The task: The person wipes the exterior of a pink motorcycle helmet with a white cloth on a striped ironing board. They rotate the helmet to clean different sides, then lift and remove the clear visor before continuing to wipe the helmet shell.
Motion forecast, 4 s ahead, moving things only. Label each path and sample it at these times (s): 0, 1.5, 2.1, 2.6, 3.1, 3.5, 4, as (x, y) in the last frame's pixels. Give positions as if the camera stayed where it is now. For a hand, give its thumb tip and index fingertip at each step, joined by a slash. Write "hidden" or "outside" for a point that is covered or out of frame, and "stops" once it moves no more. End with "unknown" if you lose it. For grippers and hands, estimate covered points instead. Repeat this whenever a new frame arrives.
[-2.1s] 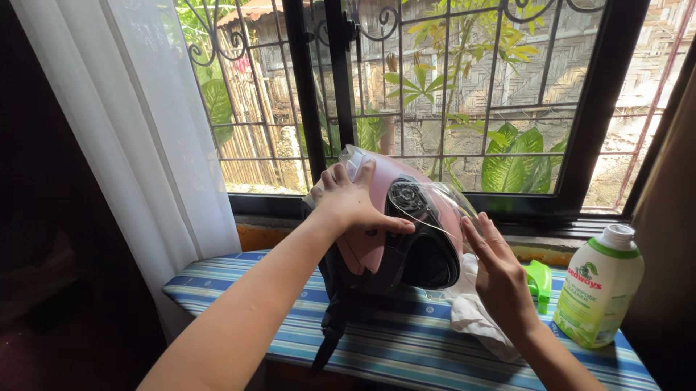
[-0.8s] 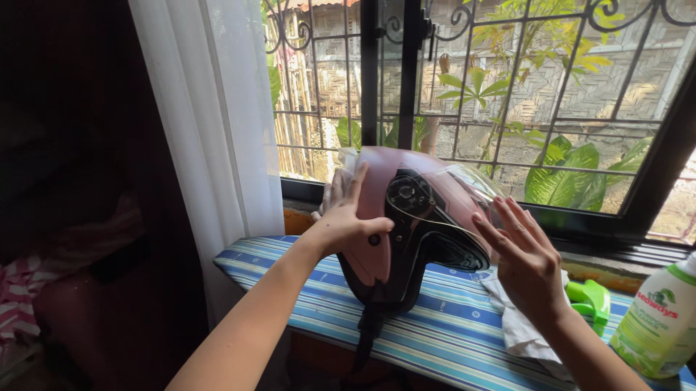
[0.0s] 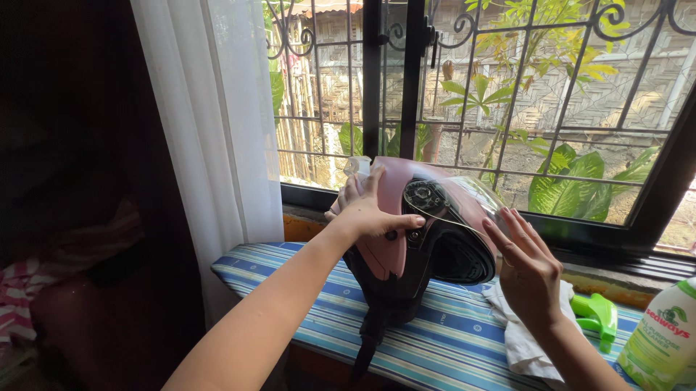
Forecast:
pink motorcycle helmet: (415, 230) (437, 237) (440, 236) (433, 235) (426, 253) (425, 246) (384, 244)
clear helmet visor: (471, 212) (503, 236) (509, 233) (499, 232) (509, 241) (508, 233) (447, 205)
left hand: (421, 226)/(375, 162) (436, 240)/(405, 166) (440, 232)/(469, 172) (444, 239)/(469, 170) (441, 243)/(453, 191) (481, 186)/(464, 178) (414, 161)/(391, 168)
right hand: (508, 242)/(486, 220) (526, 275)/(529, 243) (525, 268)/(531, 242) (519, 269)/(525, 242) (500, 295)/(528, 258) (464, 276)/(452, 274) (415, 214)/(402, 230)

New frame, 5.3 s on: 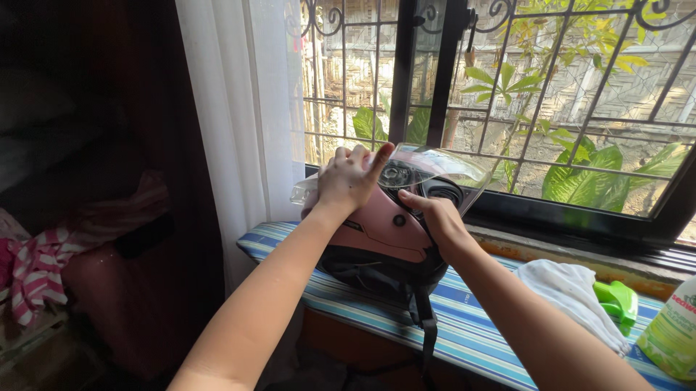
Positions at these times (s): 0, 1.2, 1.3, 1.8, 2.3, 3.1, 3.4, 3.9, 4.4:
pink motorcycle helmet: (383, 228) (372, 229) (371, 230) (367, 234) (371, 234) (392, 222) (414, 217) (424, 229) (412, 239)
clear helmet visor: (437, 174) (427, 170) (423, 168) (416, 169) (417, 165) (445, 161) (440, 185) (440, 208) (428, 211)
left hand: (387, 152)/(366, 158) (394, 164)/(362, 177) (397, 145)/(353, 171) (387, 148)/(364, 173) (384, 139)/(369, 154) (413, 144)/(384, 152) (373, 187)/(376, 143) (409, 194)/(381, 163) (319, 217)/(326, 202)
right hand: (406, 193)/(400, 212) (394, 210)/(397, 225) (390, 211)/(395, 226) (385, 213)/(397, 231) (389, 215)/(393, 229) (402, 216)/(416, 228) (380, 266)/(407, 256) (382, 290)/(403, 265) (468, 244)/(482, 221)

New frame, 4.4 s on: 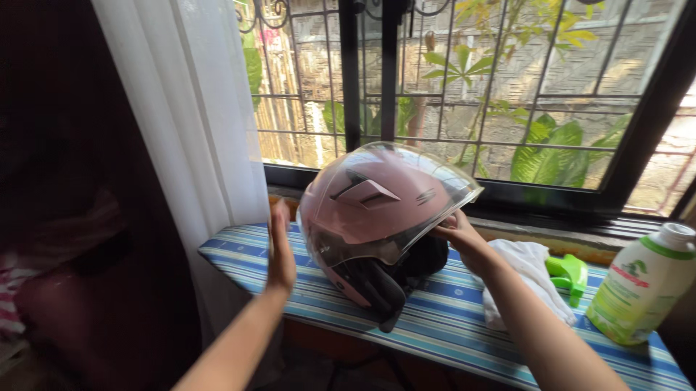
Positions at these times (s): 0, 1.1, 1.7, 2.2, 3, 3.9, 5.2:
pink motorcycle helmet: (378, 228) (380, 225) (369, 228) (372, 230) (357, 223) stops
clear helmet visor: (391, 199) (376, 200) (350, 189) (356, 199) (314, 193) (322, 196) (341, 117)
left hand: (274, 216)/(284, 200) (287, 158)/(339, 163) (249, 204)/(262, 205) (423, 309)/(348, 249) (364, 286)/(341, 243) (376, 277)/(356, 258) (376, 276)/(357, 253)
right hand: (430, 228)/(443, 204) (400, 272)/(456, 252) (459, 239)/(460, 228) (453, 232)/(429, 229) (422, 250)/(413, 248) (378, 200)/(387, 203) (449, 155)/(437, 158)

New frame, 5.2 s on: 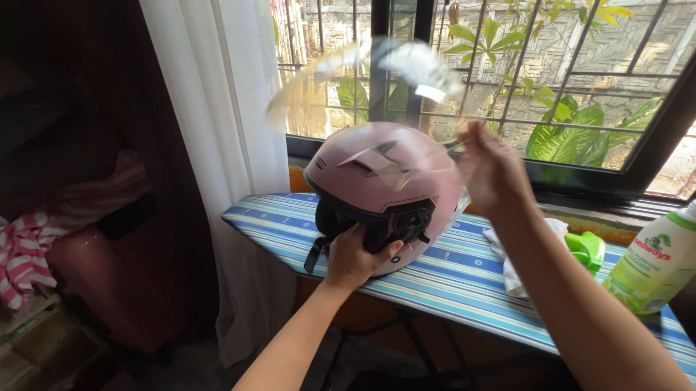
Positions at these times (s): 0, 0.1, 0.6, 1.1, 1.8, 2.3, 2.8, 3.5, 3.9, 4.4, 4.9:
pink motorcycle helmet: (386, 195) (387, 197) (386, 196) (455, 208) (460, 206) (460, 206) (460, 206) (460, 206) (460, 206) (453, 207) (439, 209)
clear helmet visor: (375, 85) (416, 71) (482, 92) (475, 86) (304, 128) (287, 198) (292, 203) stops
left hand: (401, 245)/(382, 223) (398, 242)/(382, 216) (319, 171)/(346, 158) (390, 179)/(424, 167) (263, 128)/(253, 137) (259, 190)/(231, 195) (261, 193)/(239, 195) (287, 157)/(247, 134) (353, 144)/(355, 153) (371, 162)/(390, 175) (371, 192)/(395, 198)
right hand: (482, 127)/(469, 130) (519, 118)/(502, 126) (582, 133)/(569, 139) (577, 131)/(561, 142) (343, 170)/(349, 160) (302, 232)/(300, 227) (291, 246)/(292, 235) (373, 115)/(391, 72) (548, 128)/(555, 115) (538, 191)/(546, 183) (513, 165)/(503, 157)

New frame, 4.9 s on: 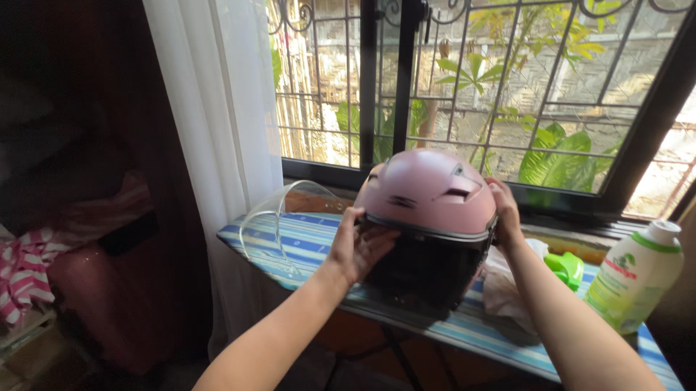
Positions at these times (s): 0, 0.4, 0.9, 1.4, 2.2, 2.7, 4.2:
pink motorcycle helmet: (424, 226) (415, 217) (411, 218) (406, 222) (404, 225) (413, 224) (406, 225)
white cloth: (509, 291) (509, 291) (509, 291) (511, 278) (470, 232) (389, 232) (397, 183)
left hand: (360, 208)/(383, 215) (365, 204)/(397, 200) (370, 213)/(399, 205) (357, 209)/(393, 201) (397, 153)/(399, 153) (397, 156)/(396, 155) (382, 143)/(392, 155)
right hand: (496, 186)/(488, 179) (462, 173)/(446, 182) (479, 197)/(483, 196) (494, 266)/(494, 248) (483, 225)/(481, 208) (354, 244)/(354, 231) (381, 242)/(379, 204)

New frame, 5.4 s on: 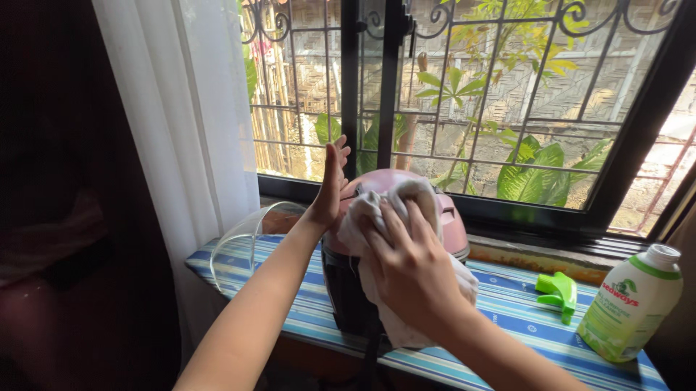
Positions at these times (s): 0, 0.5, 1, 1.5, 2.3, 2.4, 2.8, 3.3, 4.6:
white cloth: (400, 244) (404, 185) (475, 230) (428, 246) (459, 224) (462, 222) (464, 215) (462, 212) (383, 207)
left hand: (327, 150)/(341, 138) (333, 151)/(345, 137) (343, 151)/(356, 142) (332, 158)/(346, 154) (356, 188)/(357, 154) (357, 190)/(361, 158) (363, 181)/(373, 172) (353, 166)/(369, 169) (330, 153)/(373, 169)
right hand: (368, 253)/(364, 220) (383, 176)/(402, 180) (460, 198)/(451, 214) (423, 222)/(423, 201) (444, 192)/(441, 189) (443, 187)/(446, 180) (444, 185)/(450, 174) (439, 176)/(430, 178) (363, 171)/(364, 174)

